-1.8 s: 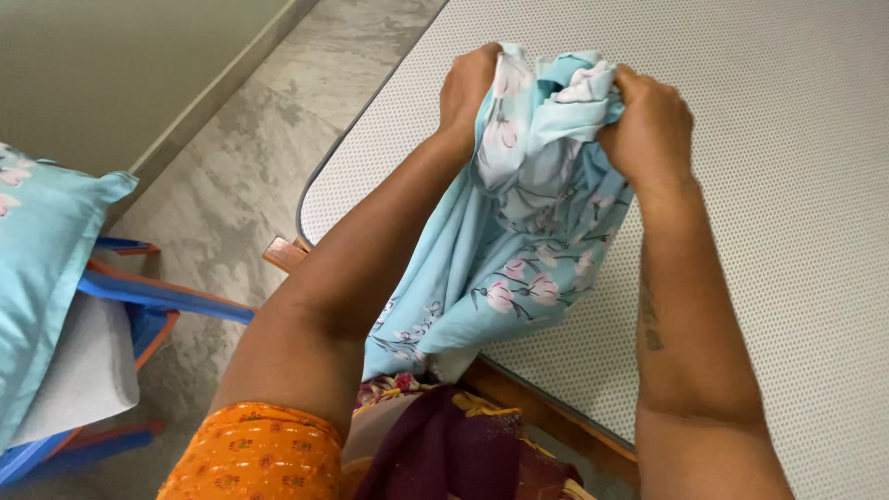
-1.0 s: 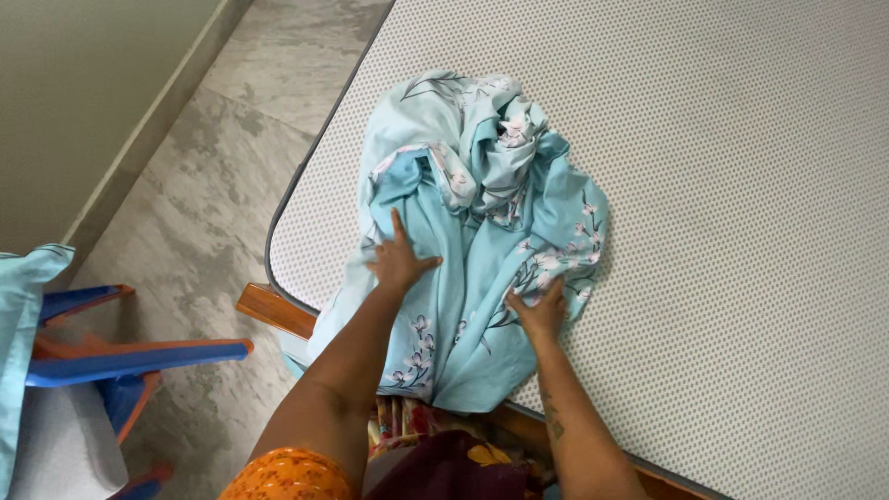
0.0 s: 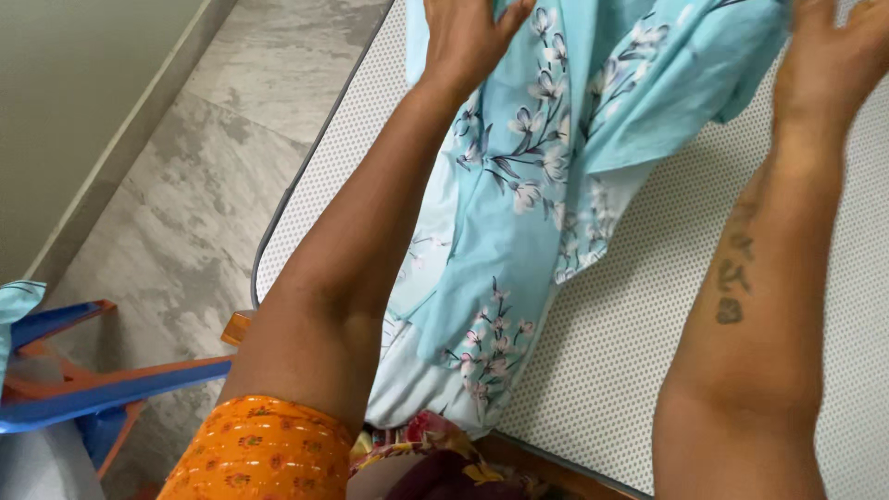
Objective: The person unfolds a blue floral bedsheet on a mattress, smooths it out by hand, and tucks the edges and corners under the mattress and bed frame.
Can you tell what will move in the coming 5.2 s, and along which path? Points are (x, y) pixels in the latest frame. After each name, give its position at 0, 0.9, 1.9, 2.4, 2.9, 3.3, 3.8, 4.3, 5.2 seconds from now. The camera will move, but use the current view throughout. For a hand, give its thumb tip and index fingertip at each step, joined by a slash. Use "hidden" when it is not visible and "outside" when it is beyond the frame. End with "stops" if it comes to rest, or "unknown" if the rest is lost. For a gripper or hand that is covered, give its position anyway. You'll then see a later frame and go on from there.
blue floral bedsheet: (535, 153) (505, 183) (490, 211) (498, 199) (523, 232) (527, 238) (535, 236) (540, 217) (542, 223)
left hand: (524, 20)/outside (465, 257)/(460, 249) (378, 222)/(380, 212) (396, 232)/(402, 230) (300, 114)/(298, 101) (356, 300)/(344, 288) (389, 277)/(382, 267) (384, 323)/(414, 287) (454, 328)/(460, 318)
right hand: (789, 29)/outside (513, 273)/(518, 270) (497, 341)/(532, 317) (562, 297)/(584, 292) unknown

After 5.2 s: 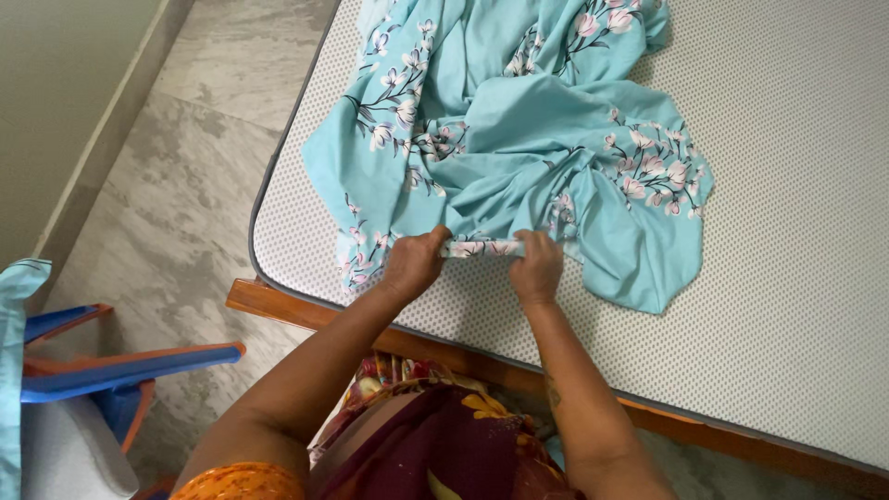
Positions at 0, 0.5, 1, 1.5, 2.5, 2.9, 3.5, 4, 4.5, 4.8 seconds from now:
blue floral bedsheet: (507, 139) (502, 137) (482, 131) (454, 119) (555, 161) (575, 149) (552, 134) (532, 90) (505, 101) (496, 110)
left hand: (441, 247)/(444, 237) (460, 245)/(458, 228) (423, 240)/(428, 230) (400, 241)/(405, 232) (534, 258)/(558, 232) (561, 234)/(573, 216) (487, 221)/(503, 205) (474, 125)/(485, 105) (479, 142)/(483, 127) (500, 165)/(505, 157)
right hand: (523, 252)/(518, 235) (463, 260)/(470, 231) (473, 252)/(467, 237) (469, 264)/(450, 249) (602, 259)/(590, 242) (630, 228)/(631, 219) (692, 200)/(705, 184) (642, 151)/(661, 128) (557, 153)/(564, 99) (536, 151)/(529, 136)

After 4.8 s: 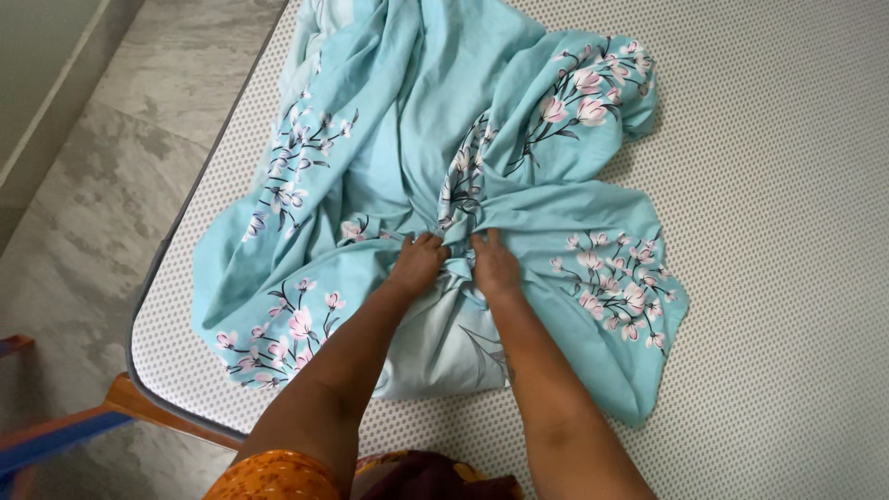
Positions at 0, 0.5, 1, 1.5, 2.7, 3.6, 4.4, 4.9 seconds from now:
blue floral bedsheet: (438, 201) (436, 231) (434, 187) (427, 280) (699, 17) (569, 163) (576, 146) (588, 172)
left hand: (437, 265)/(445, 256) (431, 313)/(441, 296) (402, 174)/(399, 161) (399, 299)/(399, 296) outside (307, 195)/(313, 190) (443, 287)/(445, 283) (465, 302)/(447, 294)
right hand: (479, 255)/(474, 236) (472, 313)/(468, 303) (502, 205)/(527, 157) (468, 320)/(471, 306) (804, 127)/(821, 118) (693, 344)/(698, 333) (492, 295)/(483, 285) (566, 304)/(556, 299)

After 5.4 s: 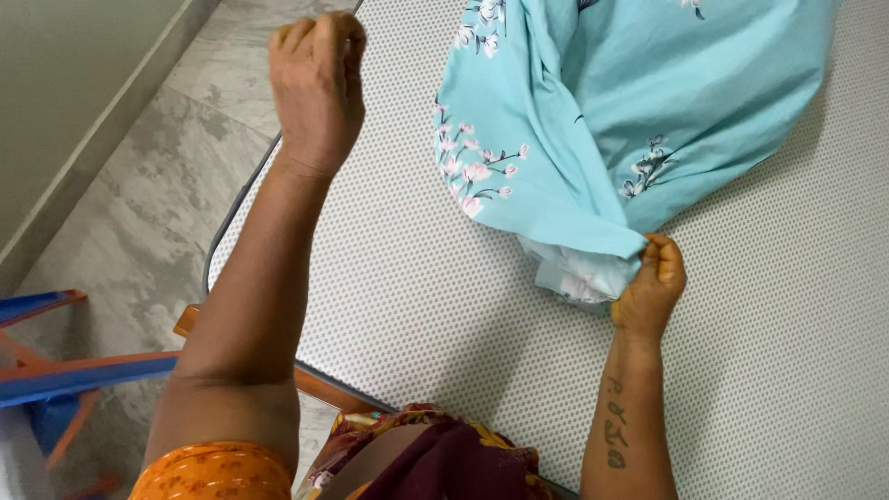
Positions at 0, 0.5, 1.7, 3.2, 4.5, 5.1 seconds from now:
blue floral bedsheet: (618, 118) (603, 125) (516, 156) (492, 190) (490, 217) (486, 219)
left hand: (355, 52)/(358, 55) (472, 193)/(483, 182) (320, 298)/(319, 288) (458, 344)/(471, 293) (476, 369)/(495, 323) (518, 367)/(524, 369)
right hand: (650, 246)/(638, 240) (526, 255)/(518, 253) (468, 350)/(479, 324) (467, 315)/(471, 305) (541, 346)/(538, 331) (560, 356)/(562, 345)

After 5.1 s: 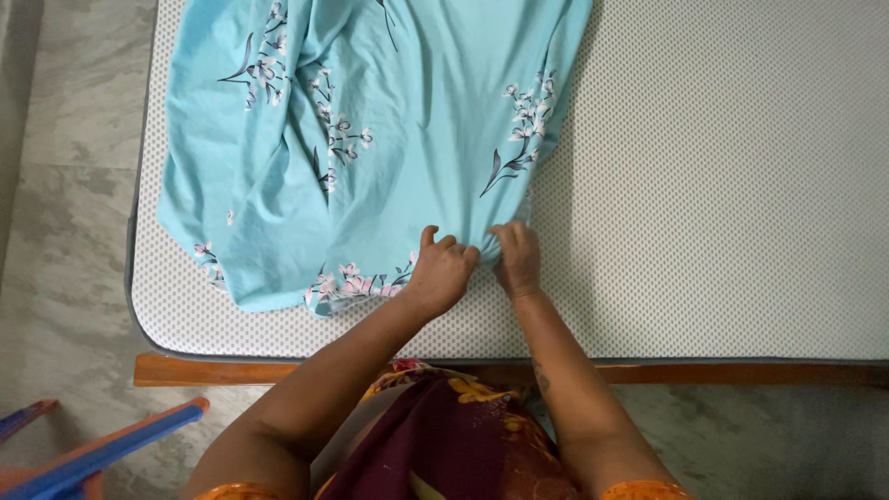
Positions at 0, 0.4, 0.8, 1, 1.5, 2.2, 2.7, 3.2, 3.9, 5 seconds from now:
blue floral bedsheet: (368, 139) (369, 144) (371, 144) (367, 151) (365, 145) (394, 150) (415, 153) (394, 168) (381, 171) (487, 190)
left hand: (458, 265)/(465, 265) (440, 285)/(441, 288) (434, 300)/(437, 285) (478, 301)/(478, 253) (504, 250)/(506, 240) (539, 289)/(526, 263) (491, 259)/(492, 251) (497, 301)/(501, 294) (510, 310)/(511, 294) (669, 282)/(677, 264)
right hand: (497, 241)/(492, 230) (566, 212)/(571, 203) (561, 226)/(566, 216) (531, 238)/(531, 235) (528, 243)/(533, 228) (574, 238)/(574, 236) (625, 250)/(623, 251) (632, 277)/(650, 267) (616, 291)/(633, 280) (643, 247)/(622, 241)

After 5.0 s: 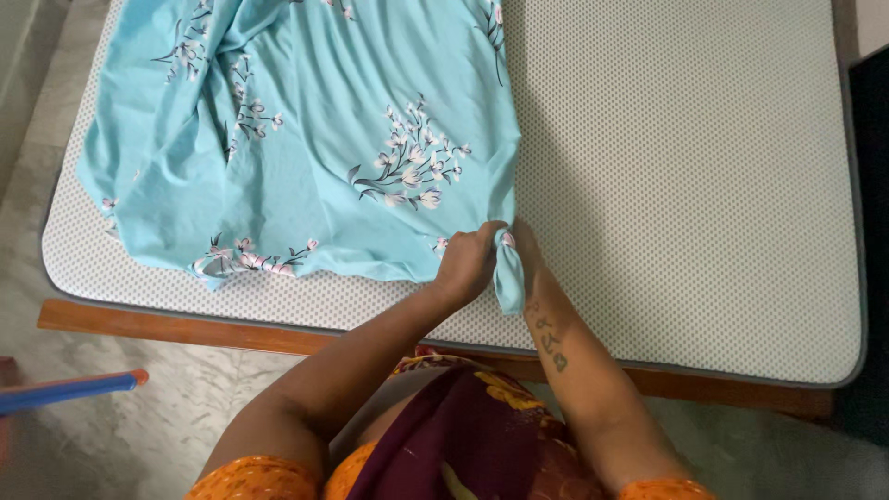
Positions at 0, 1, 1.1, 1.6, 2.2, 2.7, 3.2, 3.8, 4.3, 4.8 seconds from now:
blue floral bedsheet: (313, 139) (330, 149) (336, 147) (354, 152) (328, 150) (309, 153) (301, 167) (356, 196) (409, 207) (439, 214)
left hand: (494, 243)/(502, 226) (507, 279)/(522, 263) (506, 276)/(521, 258) (525, 294)/(522, 292) (504, 241)/(498, 240) (433, 240)/(443, 226) (483, 270)/(485, 256) (528, 285)/(531, 281) (503, 291)/(504, 284) (454, 307)/(455, 301)
right hand: (492, 216)/(478, 212) (597, 166)/(571, 163) (631, 157)/(606, 154) (627, 194)/(636, 182) (505, 262)/(503, 237) (519, 247)/(519, 232) (532, 257)/(519, 240) (556, 277)/(542, 264) (597, 309)/(592, 304) (626, 326)/(615, 320)

